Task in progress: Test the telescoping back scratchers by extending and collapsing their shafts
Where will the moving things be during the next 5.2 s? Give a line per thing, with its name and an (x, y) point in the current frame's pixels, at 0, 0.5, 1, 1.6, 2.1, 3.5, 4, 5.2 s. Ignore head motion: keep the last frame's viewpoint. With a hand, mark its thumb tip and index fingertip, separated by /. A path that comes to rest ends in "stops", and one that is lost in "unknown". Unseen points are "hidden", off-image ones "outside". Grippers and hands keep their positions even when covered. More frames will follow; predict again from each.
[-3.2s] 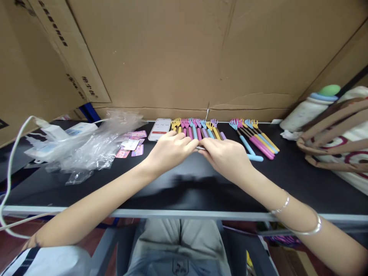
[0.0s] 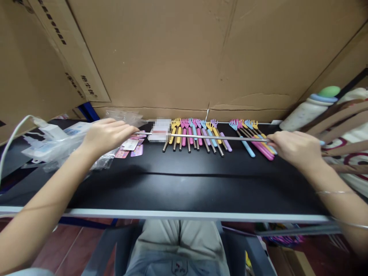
blue telescoping back scratcher: (207, 137) (211, 137) (210, 136) (203, 154) (200, 157) (212, 137) (211, 135) (204, 146)
left hand: (132, 131)/(134, 133) (118, 128)/(117, 128) (113, 128)/(114, 132) (183, 149)/(179, 155) (189, 155)/(186, 160) (125, 131)/(123, 132) (126, 130)/(126, 134) (166, 143)/(162, 143)
right hand: (262, 142)/(266, 141) (293, 143)/(300, 140) (292, 143)/(295, 140) (208, 156)/(211, 157) (197, 159)/(202, 160) (288, 142)/(292, 142) (280, 141)/(280, 140) (227, 149)/(233, 149)

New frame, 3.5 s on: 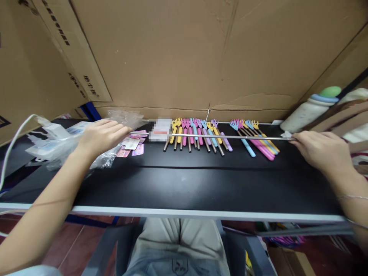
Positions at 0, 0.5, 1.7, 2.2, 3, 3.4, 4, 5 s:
blue telescoping back scratcher: (213, 136) (212, 135) (204, 145) (202, 128) (210, 134) (208, 135) (205, 138) (202, 152)
left hand: (126, 131)/(125, 132) (128, 130)/(128, 133) (167, 142)/(163, 143) (115, 122)/(111, 127) (122, 129)/(125, 127) (118, 131)/(120, 130) (138, 138)/(140, 137) (187, 152)/(180, 153)
right hand: (289, 142)/(292, 142) (280, 141)/(281, 140) (228, 149)/(234, 149) (282, 133)/(288, 134) (297, 144)/(299, 139) (292, 143)/(292, 140) unknown

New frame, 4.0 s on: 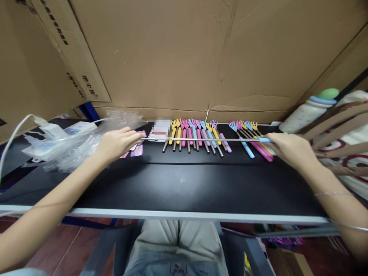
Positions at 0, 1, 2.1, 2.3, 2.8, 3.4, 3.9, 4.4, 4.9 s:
blue telescoping back scratcher: (204, 140) (201, 154) (205, 153) (229, 126) (241, 137) (235, 137) (235, 136) (228, 130) (228, 130)
left hand: (136, 139)/(139, 138) (186, 153)/(179, 154) (182, 151)/(177, 141) (171, 141)/(169, 136) (176, 155)/(179, 153) (180, 162)/(182, 162) (181, 163)/(182, 164) stops

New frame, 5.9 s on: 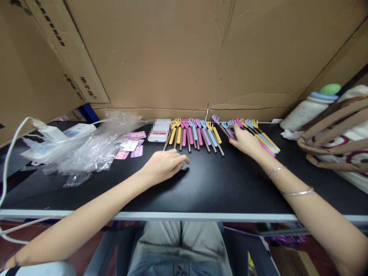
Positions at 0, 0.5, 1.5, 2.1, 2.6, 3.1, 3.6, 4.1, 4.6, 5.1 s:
purple telescoping back scratcher: (228, 130) (212, 128) (201, 141) (199, 138) (199, 138) (200, 139) (199, 141) (200, 147) stops
left hand: (181, 162)/(185, 163) (182, 157)/(189, 158) (180, 141)/(190, 138) (173, 138)/(182, 136) (172, 139)/(179, 136) (173, 140)/(179, 136) (174, 142)/(180, 139) (174, 142)/(186, 140) stops
right hand: (230, 138)/(230, 129) (221, 134)/(215, 124) (214, 140)/(208, 131) (216, 141)/(212, 138) (217, 142)/(213, 138) (217, 142)/(213, 138) (216, 144)/(212, 140) (215, 149)/(211, 150) (213, 148)/(210, 147) (214, 144)/(213, 148)

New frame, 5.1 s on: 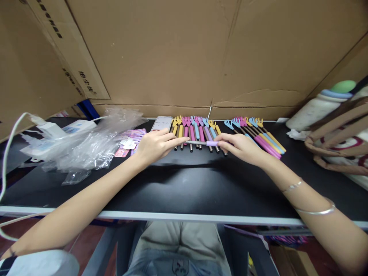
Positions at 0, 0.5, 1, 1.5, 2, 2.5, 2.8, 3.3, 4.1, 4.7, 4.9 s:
purple telescoping back scratcher: (202, 143) (202, 141) (202, 143) (201, 140) (200, 144) (200, 145) (200, 147) (199, 145) (196, 141) stops
left hand: (176, 141)/(187, 138) (180, 143)/(185, 137) (180, 144)/(185, 139) (181, 141)/(182, 138) (180, 143)/(182, 141) (181, 146)/(181, 143) (181, 146)/(180, 144) (180, 144)/(180, 143) (178, 142)/(177, 141) stops
right hand: (217, 143)/(216, 148) (216, 145)/(217, 142) (216, 144)/(215, 148) (217, 143)/(221, 141) (216, 145)/(217, 151) (215, 149)/(219, 146) (216, 151)/(218, 151) (218, 147)/(218, 144) (223, 141)/(222, 141) (226, 139)/(230, 149) (227, 139)/(226, 141)

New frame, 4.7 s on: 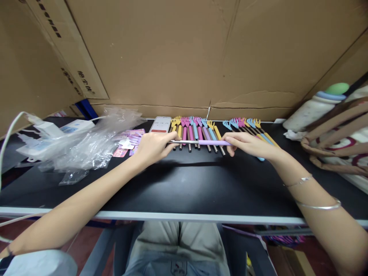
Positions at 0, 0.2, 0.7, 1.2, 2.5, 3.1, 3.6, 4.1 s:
right hand: (224, 139)/(228, 149) (225, 140)/(224, 141) (227, 140)/(231, 145) (228, 140)/(229, 142) (228, 140)/(230, 150) (228, 141)/(231, 148) (228, 145)/(229, 143) (227, 141)/(229, 147)

